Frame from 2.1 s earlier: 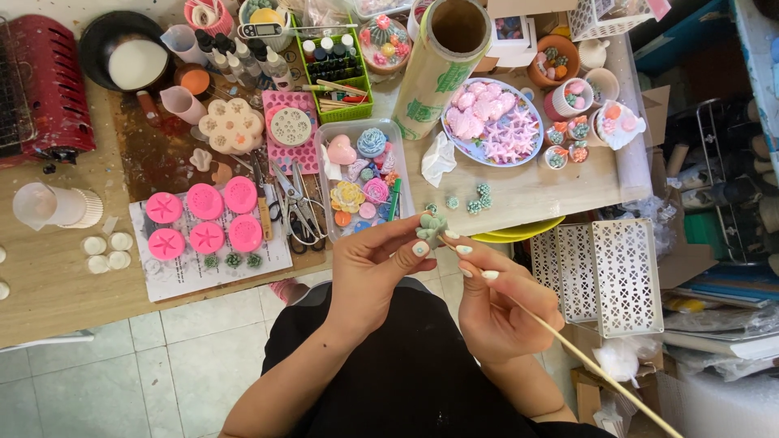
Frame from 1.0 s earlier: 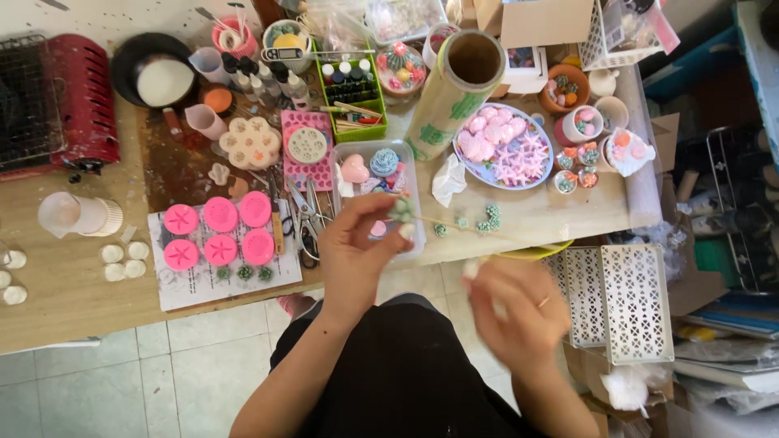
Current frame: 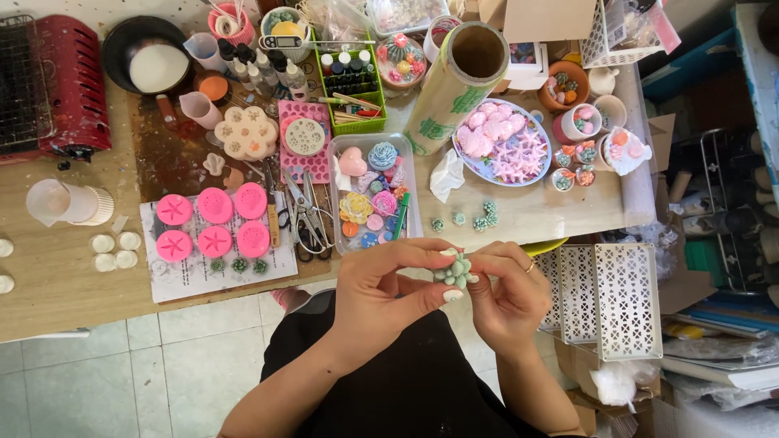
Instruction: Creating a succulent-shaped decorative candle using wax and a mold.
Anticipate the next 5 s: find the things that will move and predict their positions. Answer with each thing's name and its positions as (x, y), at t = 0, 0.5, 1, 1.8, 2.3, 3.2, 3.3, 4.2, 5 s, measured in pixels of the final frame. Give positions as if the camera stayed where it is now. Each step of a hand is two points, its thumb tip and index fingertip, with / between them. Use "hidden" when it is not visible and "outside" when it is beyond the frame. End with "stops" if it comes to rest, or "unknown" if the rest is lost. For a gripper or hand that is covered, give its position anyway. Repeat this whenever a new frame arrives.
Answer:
green plump-leaved wax succulent: (456, 271) (456, 283) (440, 300) (434, 282) (435, 281) (431, 259) (427, 252) (437, 287) (426, 264)
long wooden skewer: hidden hidden (529, 223) (510, 361) (505, 365) (513, 362) (526, 364) (524, 381) (527, 365)
left hand: (446, 294)/(446, 258) (447, 301)/(448, 273) (446, 314)/(431, 276) (434, 293)/(425, 267) (431, 291)/(426, 265) (433, 273)/(424, 250) (429, 263)/(419, 238) (440, 304)/(433, 268) (429, 281)/(424, 244)
right hand: (461, 266)/(468, 260) (460, 262)/(460, 255) (538, 256)/(538, 234) (490, 355)/(507, 351) (484, 340)/(491, 341) (454, 297)/(470, 290) (468, 309)/(483, 301) (487, 336)/(501, 337) (468, 288)/(467, 293)

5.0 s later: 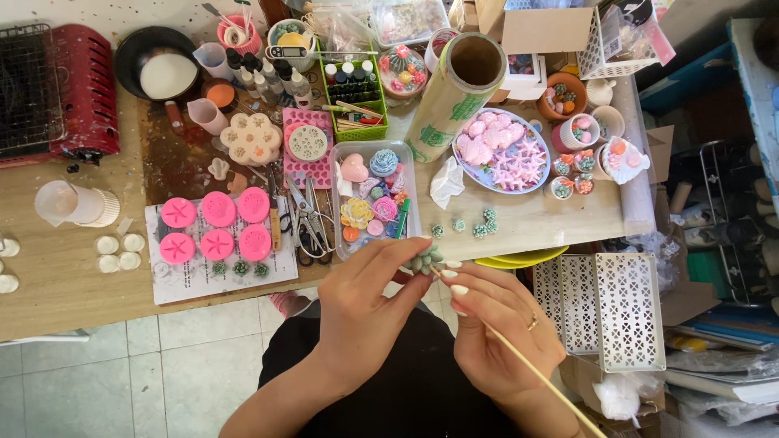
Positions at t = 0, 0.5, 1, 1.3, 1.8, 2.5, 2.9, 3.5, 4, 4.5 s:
green plump-leaved wax succulent: (425, 259) (424, 257) (432, 270) (432, 268) (425, 230) (430, 241) (420, 235) (455, 300) (462, 328) (459, 331)
long wooden skewer: (521, 355) (618, 332) (599, 338) (588, 333) (536, 335) (525, 338) (446, 260) hidden hidden hidden
left hand: (427, 276)/(424, 239) (427, 272)/(414, 234) (442, 288)/(426, 244) (443, 285)/(427, 243) (398, 227)/(423, 212) (410, 249)/(422, 231) (420, 254)/(405, 218) (443, 323)/(450, 272) (447, 351)/(464, 304) (447, 354)/(466, 307)
right hand: (465, 283)/(464, 286) (545, 299)/(561, 285) (519, 286)/(539, 274) (527, 289)/(568, 291) (500, 305)/(540, 308) (476, 289)/(503, 292) (472, 253)/(473, 233) (470, 276)/(491, 275) (473, 298)/(492, 292) (474, 299)/(485, 293)

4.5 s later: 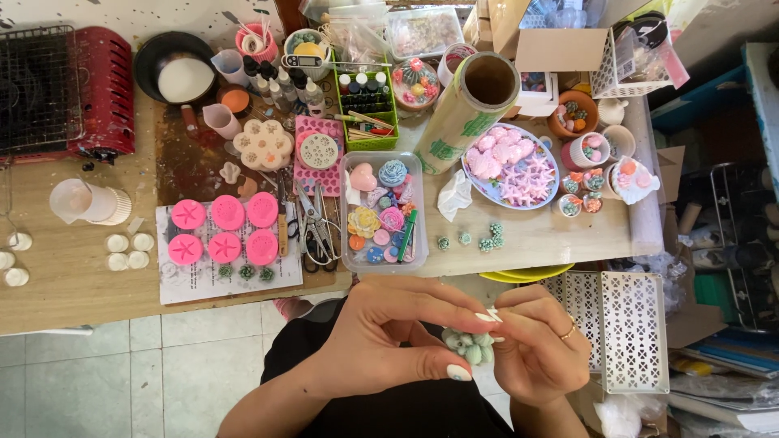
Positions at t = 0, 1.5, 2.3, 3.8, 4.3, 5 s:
green plump-leaved wax succulent: (469, 343) (440, 287) (406, 282) (483, 247) stops
green rosette wax succulent: (443, 242) (443, 242) (443, 242) (461, 235) (470, 270) (471, 294)
long wooden skewer: hidden (467, 254) (420, 274) (456, 301) (479, 328) hidden
left hand: (459, 368)/(480, 321) (451, 308)/(448, 267) (407, 285)/(408, 249) (420, 250)/(419, 222) (465, 288)/(470, 241) (448, 298)/(468, 270)
right hand: (486, 313)/(497, 307) (478, 236)/(478, 230) (411, 290)/(410, 267) (477, 231)/(443, 239) (490, 281)/(466, 253) (473, 312)/(487, 275)

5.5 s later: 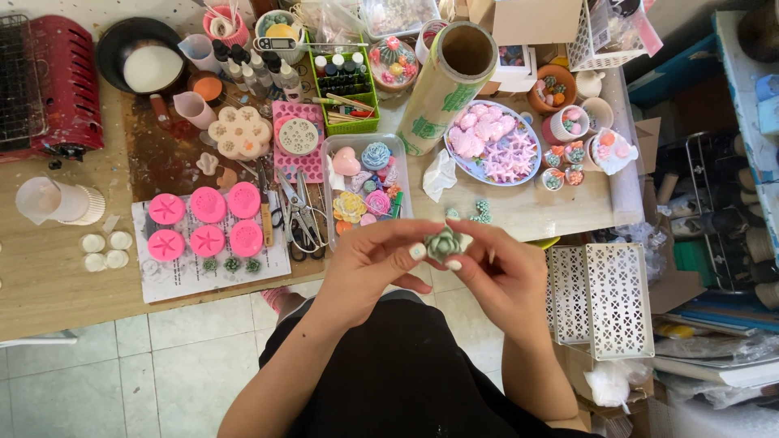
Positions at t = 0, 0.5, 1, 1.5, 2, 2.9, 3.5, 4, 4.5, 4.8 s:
green rosette wax succulent: (447, 245) (402, 196) (398, 192) (412, 225) (440, 264) (452, 333) (461, 352) (461, 354) (461, 348) (461, 344)
long wooden skewer: hidden (447, 239) (424, 240) (435, 250) hidden hidden hidden hidden hidden hidden
left hand: (422, 256)/(433, 219) (380, 200)/(403, 195) (380, 202)/(398, 180) (416, 248)/(407, 206) (441, 289)/(438, 239) (448, 372)/(462, 317) (458, 373)/(471, 341) (458, 378)/(471, 344) (458, 370)/(474, 336) (460, 365)/(474, 333)
right hand: (451, 256)/(458, 220) (444, 255)/(432, 222) (429, 252)/(425, 229) (432, 260)/(443, 251) (445, 287)/(439, 248) (453, 302)/(467, 291) (443, 313)/(457, 299) (448, 320)/(460, 307) stops

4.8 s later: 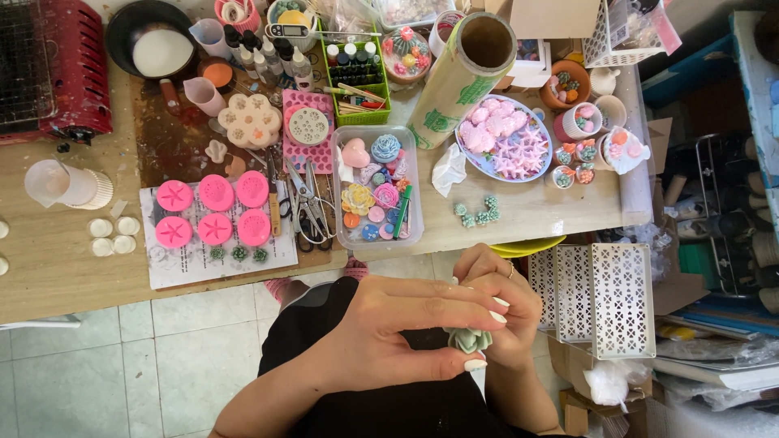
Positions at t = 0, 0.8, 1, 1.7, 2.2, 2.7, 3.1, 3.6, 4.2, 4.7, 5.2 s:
green rosette wax succulent: (469, 338) (445, 261) (442, 240) (443, 260) (463, 311) (458, 296) (396, 203) (413, 215) (423, 222) stops
long wooden skewer: hidden hidden (458, 312) hidden hidden hidden (482, 318) (602, 269) (531, 328) (513, 329) (539, 325)
left hand: (469, 359)/(485, 328) (448, 302)/(458, 239) (437, 267)/(445, 218) (441, 284)/(443, 246) (468, 339)/(463, 294) (464, 328)/(460, 279) (378, 205)/(398, 180) (424, 235)/(409, 195) (432, 240)/(417, 199) stops
right hand: (458, 313)/(462, 300) (448, 284)/(450, 270) (457, 283)/(442, 273) (448, 281)/(457, 270) (459, 308)/(466, 289) (458, 313)/(464, 300) (499, 282)/(492, 275) (543, 261)/(533, 249) (469, 280)/(482, 273) (459, 273)/(471, 272) (459, 258)/(475, 251)

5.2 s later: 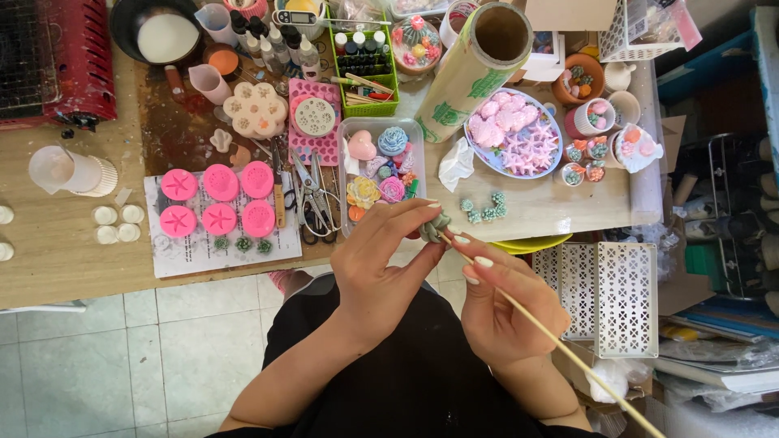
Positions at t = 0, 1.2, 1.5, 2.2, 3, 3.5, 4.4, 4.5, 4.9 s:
green rosette wax succulent: (435, 227) (447, 242) (447, 243) (445, 246) (413, 278) (416, 285) (418, 283) (418, 283) (419, 277)
long wooden skewer: (554, 337) (581, 209) (584, 210) (584, 210) (586, 355) (586, 353) (584, 349) (584, 349) (592, 342)
left hand: (442, 241)/(432, 205) (440, 254)/(440, 227) (440, 255)/(440, 230) (439, 256)/(438, 233) (391, 270)/(409, 252) (392, 277)/(411, 258) (399, 282)/(412, 261) (399, 282)/(412, 261) (402, 275)/(414, 254)
right hand: (470, 262)/(488, 257) (512, 226)/(514, 219) (510, 228)/(513, 221) (506, 233)/(511, 224) (491, 323)/(523, 309) (482, 312)/(508, 302) (469, 297)/(484, 292) (470, 299)/(483, 291) (472, 292)/(487, 284)

